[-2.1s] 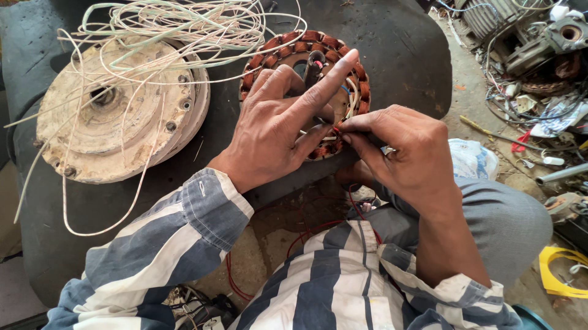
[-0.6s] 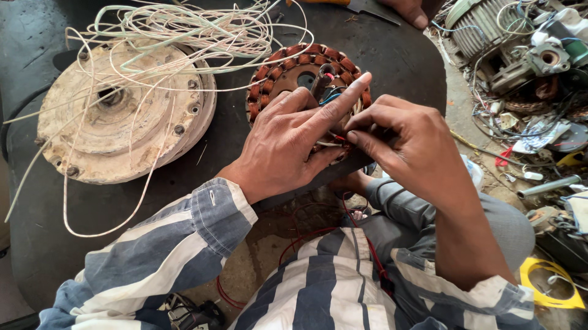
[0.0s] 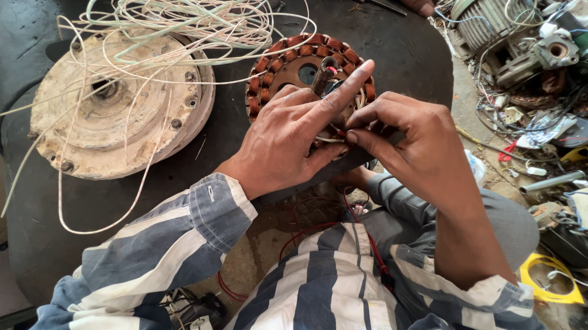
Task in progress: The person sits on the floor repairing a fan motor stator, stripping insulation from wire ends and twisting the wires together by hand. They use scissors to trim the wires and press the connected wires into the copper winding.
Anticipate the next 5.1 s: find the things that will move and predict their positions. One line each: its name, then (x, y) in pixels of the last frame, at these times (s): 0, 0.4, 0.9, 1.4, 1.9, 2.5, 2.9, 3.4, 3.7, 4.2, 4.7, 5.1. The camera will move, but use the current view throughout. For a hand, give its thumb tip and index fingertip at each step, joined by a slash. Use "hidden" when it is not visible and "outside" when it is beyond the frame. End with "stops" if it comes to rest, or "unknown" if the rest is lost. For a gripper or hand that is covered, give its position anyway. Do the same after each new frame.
thin red lead wire: (340, 133) (340, 133) (341, 134) (341, 136) (342, 131) (362, 126) (344, 134) (345, 132) (347, 126) (350, 127) stops
left hand: (345, 154)/(364, 57) (346, 152)/(355, 56) (347, 151)/(355, 54) (348, 153)/(357, 52) (348, 152)/(352, 54) (347, 151)/(352, 54) (346, 152)/(352, 56) (342, 148)/(371, 62) (356, 149)/(364, 62) (358, 141)/(370, 57) (352, 136)/(368, 53) (354, 129)/(371, 59)
right hand: (351, 135)/(354, 123) (351, 131)/(351, 119) (351, 133)/(354, 122) (353, 136)/(353, 123) (352, 131)/(353, 118) (359, 143)/(348, 130) (354, 139)/(353, 127) (358, 135)/(357, 126) (355, 134)/(356, 123) (362, 128)/(362, 117) (363, 133)/(365, 122) (368, 129)/(361, 131)

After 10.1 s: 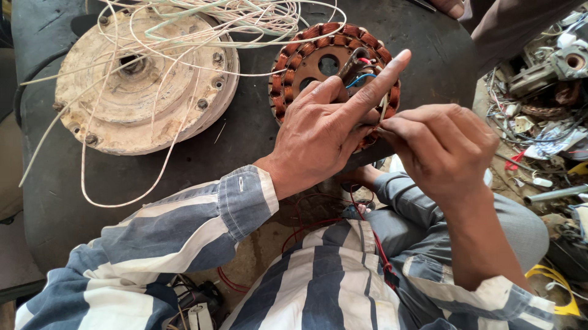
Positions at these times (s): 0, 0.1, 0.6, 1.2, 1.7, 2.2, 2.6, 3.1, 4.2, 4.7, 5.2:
right hand: (378, 126)/(391, 122) (377, 127)/(388, 122) (389, 117)/(389, 123) (385, 125)/(379, 130) (381, 128)/(390, 123) (393, 119)/(390, 123) (381, 129)/(389, 127) (384, 125)/(395, 121) (378, 128)/(388, 125) (386, 125)/(396, 120) (378, 131)/(389, 126)

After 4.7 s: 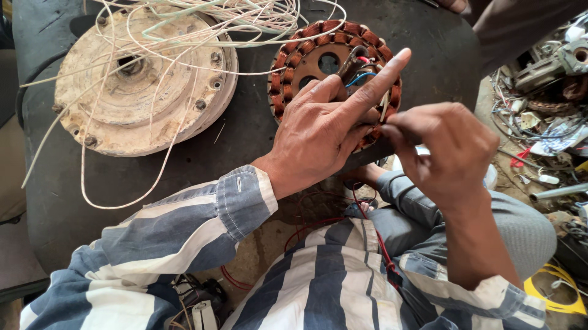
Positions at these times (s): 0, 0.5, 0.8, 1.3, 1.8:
right hand: (387, 123)/(398, 118) (380, 130)/(390, 124) (387, 121)/(381, 126) (375, 126)/(388, 120) (394, 118)/(394, 128)

